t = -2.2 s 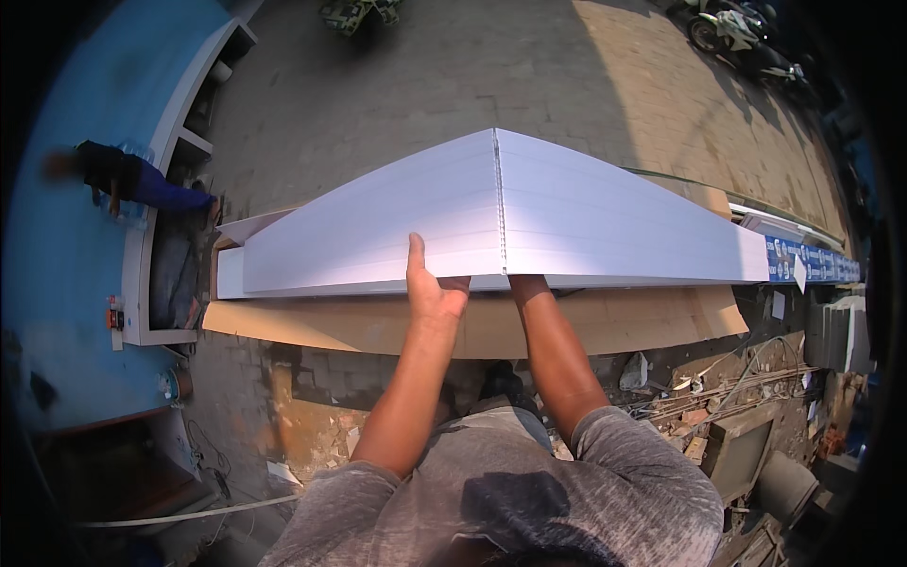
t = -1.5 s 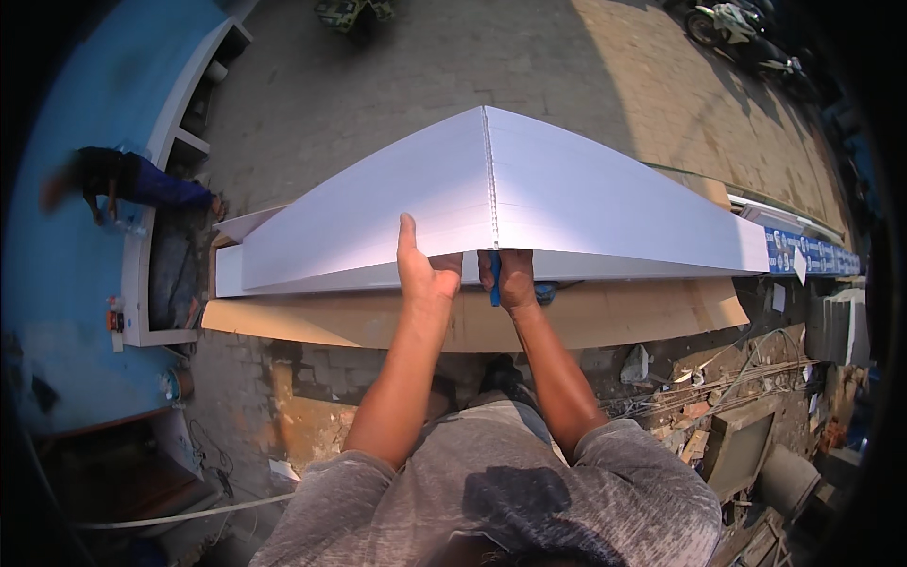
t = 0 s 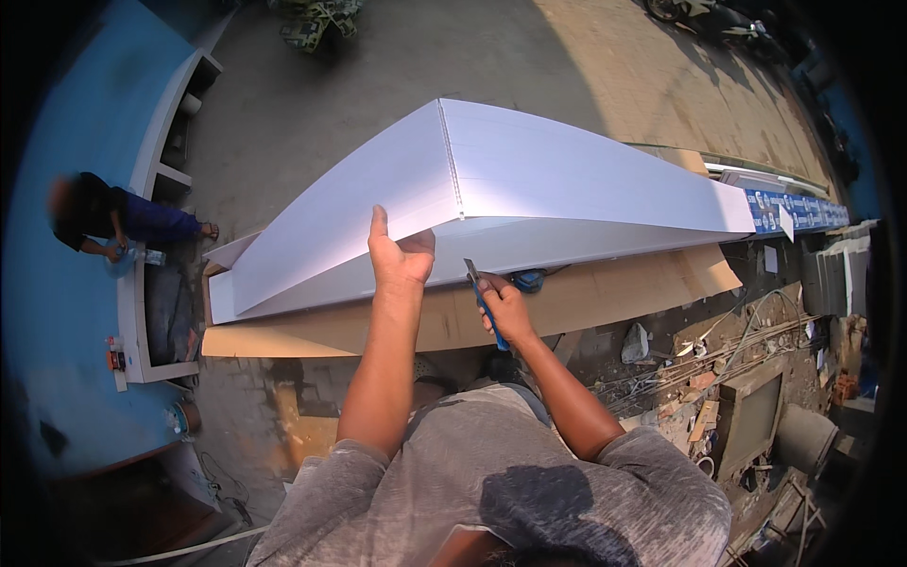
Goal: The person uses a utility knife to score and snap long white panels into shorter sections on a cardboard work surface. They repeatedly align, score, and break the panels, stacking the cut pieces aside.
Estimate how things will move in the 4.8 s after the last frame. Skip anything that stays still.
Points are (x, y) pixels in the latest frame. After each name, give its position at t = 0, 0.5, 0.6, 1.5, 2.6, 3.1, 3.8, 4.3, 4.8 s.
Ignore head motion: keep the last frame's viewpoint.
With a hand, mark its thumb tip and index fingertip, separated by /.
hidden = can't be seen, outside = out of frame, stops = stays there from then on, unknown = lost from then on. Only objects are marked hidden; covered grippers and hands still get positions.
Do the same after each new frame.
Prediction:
blue utility knife: (488, 306) (477, 269) (471, 268) (464, 332) (429, 194) (521, 282) (616, 371) (646, 276) (645, 259)
long white panel: (524, 167) (528, 174) (528, 175) (663, 224) stops
short white panel piece: hidden hidden hidden (329, 215) (273, 274) (350, 251) (467, 149) (574, 120) (544, 71)
left hand: (376, 208)/(394, 205) (383, 211)/(401, 205) (382, 212)/(399, 207) (362, 197)/(378, 195) (297, 293)/(343, 238) (312, 259)/(354, 239) (432, 148)/(435, 158) (537, 122)/(526, 128) (513, 117)/(501, 155)
right hand: (480, 279)/(474, 279) (474, 226)/(462, 238) (468, 220)/(456, 231) (466, 292)/(443, 297) (395, 200)/(390, 190) (489, 279)/(516, 272) (610, 354)/(611, 357) (638, 271)/(638, 270) (634, 226)/(627, 225)

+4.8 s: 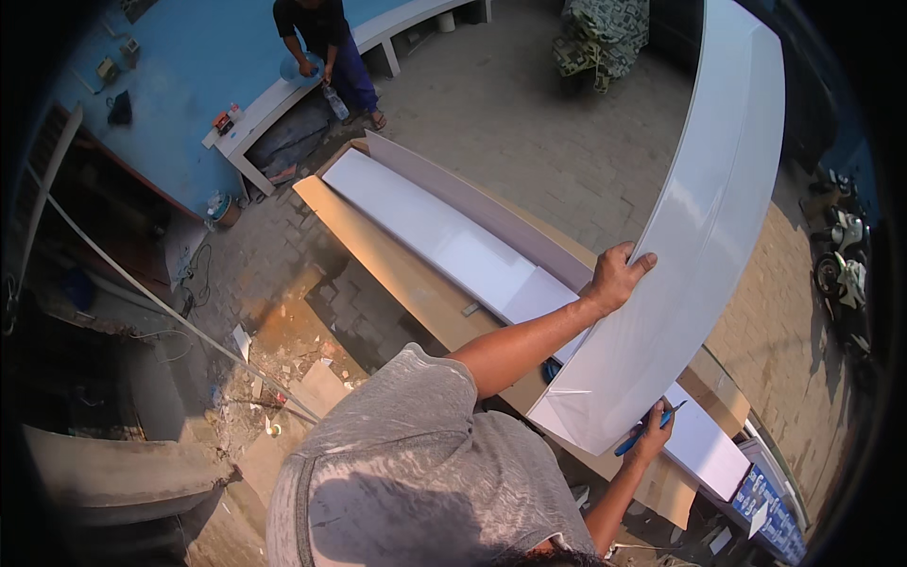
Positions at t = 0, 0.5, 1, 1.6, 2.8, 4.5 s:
blue utility knife: (646, 430) (577, 320) (468, 275) (413, 323) (437, 347) (613, 437)
long white panel: (687, 432) (687, 432) (687, 432) (687, 432) (687, 432) (525, 313)
short white panel piece: (694, 241) (365, 246) (387, 335) (341, 323) (308, 349) (305, 352)
left hand: (649, 252)/(621, 270) (344, 278)/(367, 294) (353, 355)/(370, 359) (339, 344)/(341, 343) (320, 354)/(330, 364) (386, 244)/(384, 255)
right hand: (660, 400)/(656, 396) (547, 295)/(557, 297) (433, 264)/(445, 266) (391, 313)/(403, 315) (422, 352)/(438, 349) (629, 423)/(624, 424)

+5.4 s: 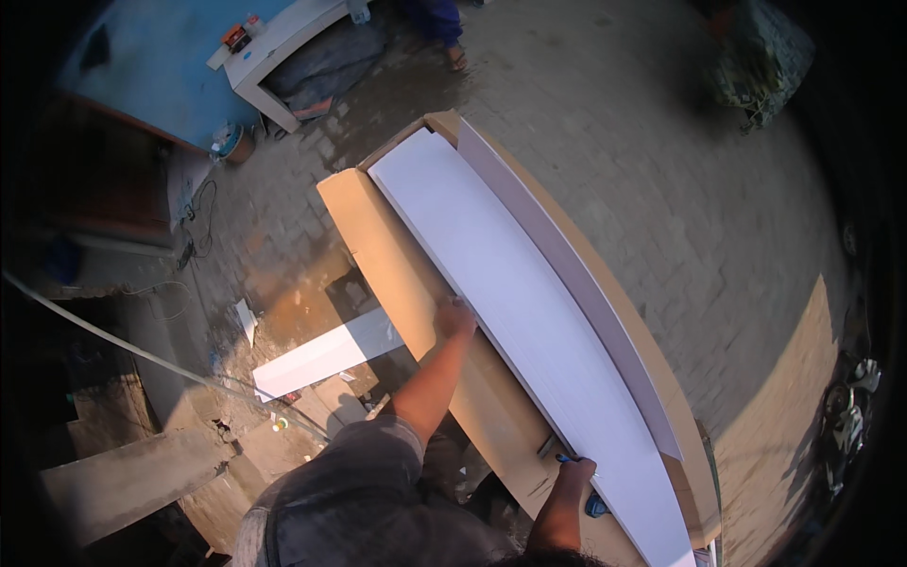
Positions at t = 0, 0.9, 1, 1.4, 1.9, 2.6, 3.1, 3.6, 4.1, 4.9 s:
blue utility knife: (570, 459) (568, 467) (562, 462) (560, 466) (658, 474) (625, 525) (609, 487) (593, 482) (586, 464) (626, 438)
long white panel: (546, 333) (548, 332) (542, 332) (539, 330) (663, 521) stops
short white panel with glossy film: (588, 283) (588, 283) (588, 283) (588, 283) (588, 306) (548, 312) (525, 300) (516, 299) (504, 304) (513, 314)
left hand: (466, 294)/(461, 297) (461, 290)/(459, 299) (463, 288)/(454, 293) (468, 284)/(447, 283) (598, 276)/(558, 263) (550, 334)/(535, 318) (499, 306)/(491, 306) (484, 306)/(458, 298) (478, 295)/(462, 295) (620, 418)/(631, 409)
right hand: (582, 456)/(583, 455) (581, 461)/(581, 459) (577, 456)/(576, 455) (576, 447)/(574, 446) (674, 447)/(676, 446) (646, 512)/(646, 512) (617, 470)/(626, 465) (608, 463)/(613, 460) (587, 454)/(593, 451) (614, 450)/(631, 440)

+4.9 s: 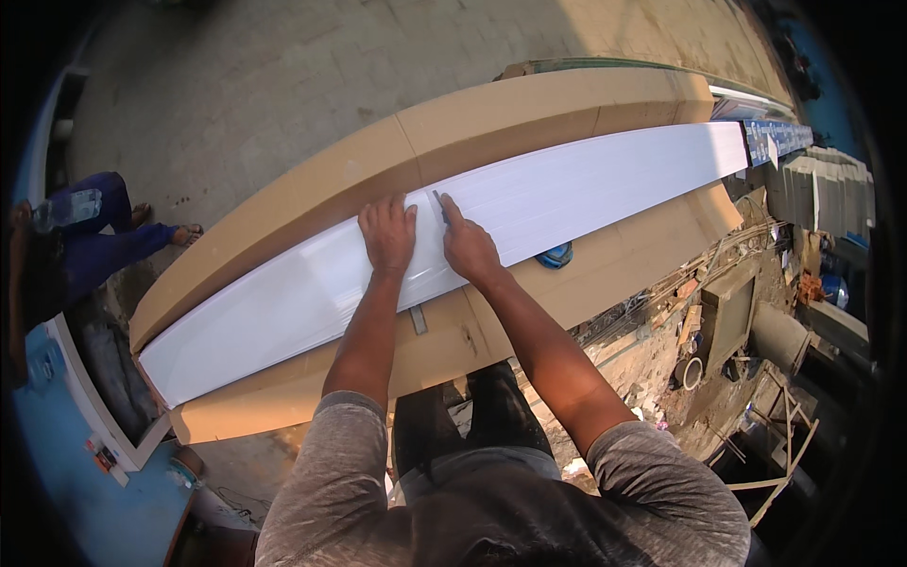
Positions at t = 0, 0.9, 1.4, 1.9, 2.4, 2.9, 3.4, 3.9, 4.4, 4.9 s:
blue utility knife: (442, 207) (444, 222) (470, 287) (474, 256) (470, 232) (566, 217) (565, 243) (621, 243) (580, 370) (556, 349)
long white panel: (553, 196) (553, 196) (553, 196) (553, 196) (553, 196) (460, 227) (548, 204) (601, 242) (815, 454) (791, 400)
short white panel with glossy film: (298, 295) (297, 300) (309, 304) (304, 288) (298, 288) (148, 340) stops
left hand: (413, 209)/(401, 193) (419, 209)/(404, 194) (420, 207)/(407, 193) (334, 258)/(305, 246) (273, 336)/(281, 339) (291, 288)/(285, 290) (342, 302)/(354, 303) (348, 323)/(367, 294) (365, 415)/(398, 356) (353, 410)/(385, 352)
right hand: (451, 230)/(451, 197) (457, 245)/(448, 213) (482, 314)/(475, 277) (470, 268)/(474, 255) (470, 244)/(481, 240) (543, 214)/(546, 216) (555, 234)/(551, 237) (612, 225)/(604, 226) (608, 340)/(573, 330) (593, 256)/(546, 264)

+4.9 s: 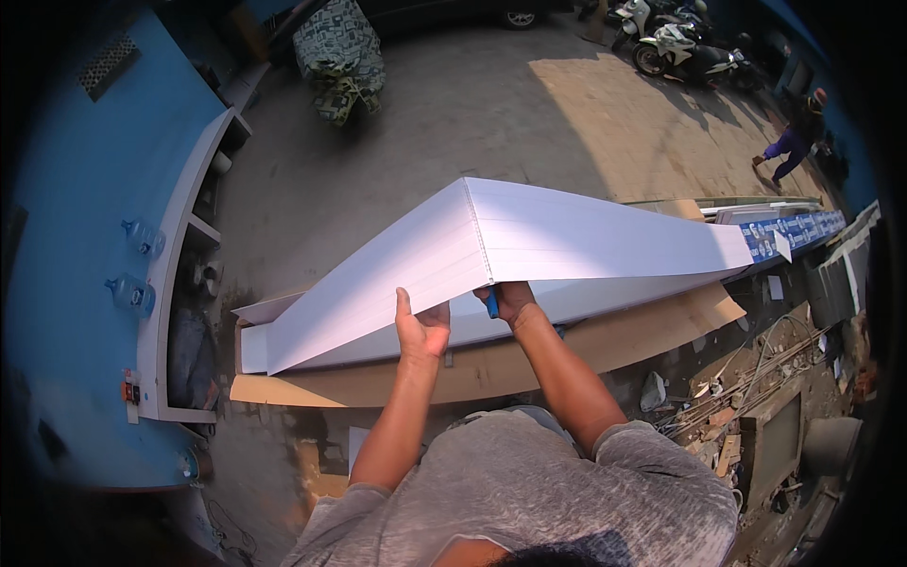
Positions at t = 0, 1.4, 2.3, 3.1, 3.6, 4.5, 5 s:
blue utility knife: (492, 302) (498, 300) (505, 314) hidden hidden hidden (496, 310)
long white panel: (546, 234) (548, 232) (549, 227) (534, 247) (537, 246) (544, 244) (583, 248)
left hand: (398, 288)/(418, 278) (431, 263)/(448, 262) (429, 263)/(446, 259) (422, 283)/(435, 278) (424, 279)/(435, 276) (430, 274)/(442, 272) (398, 266)/(405, 260)
right hand: (495, 246)/(481, 254) (499, 251)/(488, 260) (514, 289)/(491, 285) (484, 245)/(470, 240) (492, 247)/(478, 240) (495, 261)/(489, 246) (474, 275)/(473, 262)

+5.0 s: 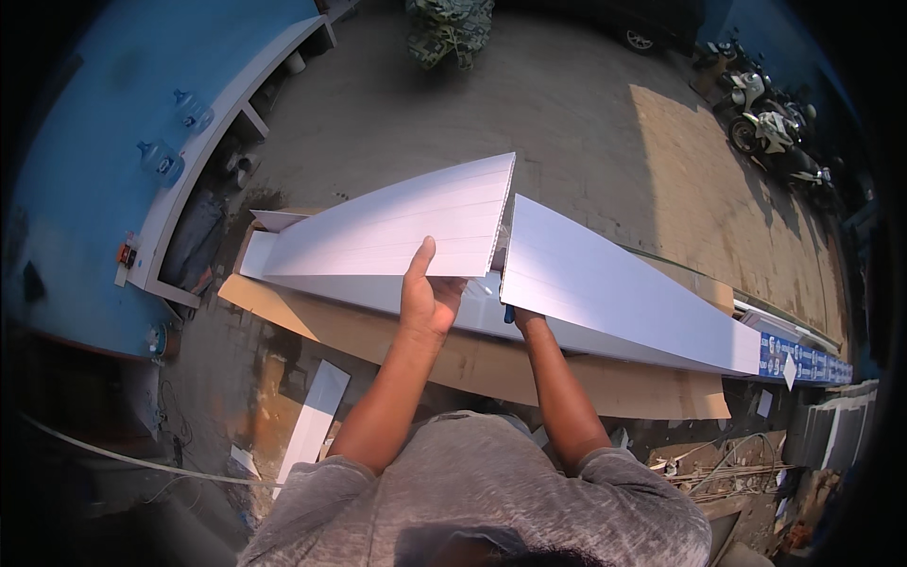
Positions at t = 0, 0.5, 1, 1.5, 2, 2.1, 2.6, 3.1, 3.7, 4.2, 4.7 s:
blue utility knife: (509, 313) (507, 288) (499, 215) (728, 100) (351, 179) (304, 270) (273, 369) (300, 373) (536, 362) (554, 356) (443, 292)
long white panel: (616, 291) (605, 314) (506, 311) (506, 311) (506, 311) (506, 311) (506, 311) (506, 311) (572, 312) (523, 298) (385, 274)
short white panel piece: (404, 227) (383, 228) (348, 219) (374, 183) (298, 305) (293, 331) (308, 427) stops
left hand: (435, 237)/(443, 233) (327, 296)/(368, 271) (322, 251)/(375, 218) (335, 240)/(371, 196) (275, 362)/(282, 352) (280, 376)/(288, 368) (298, 446)/(305, 452) (317, 426)/(327, 431) (473, 330)/(476, 344) (415, 316)/(417, 323) (325, 298)/(328, 305)
right hand: (503, 271)/(507, 256) (491, 344)/(501, 339) (473, 192)/(441, 160) (633, 101)/(644, 73) (332, 207)/(349, 198) (285, 272)/(296, 262) (273, 381)/(278, 373) (305, 379)/(305, 371) (528, 346)/(533, 347) (542, 352)/(546, 350) (429, 285)/(437, 282)

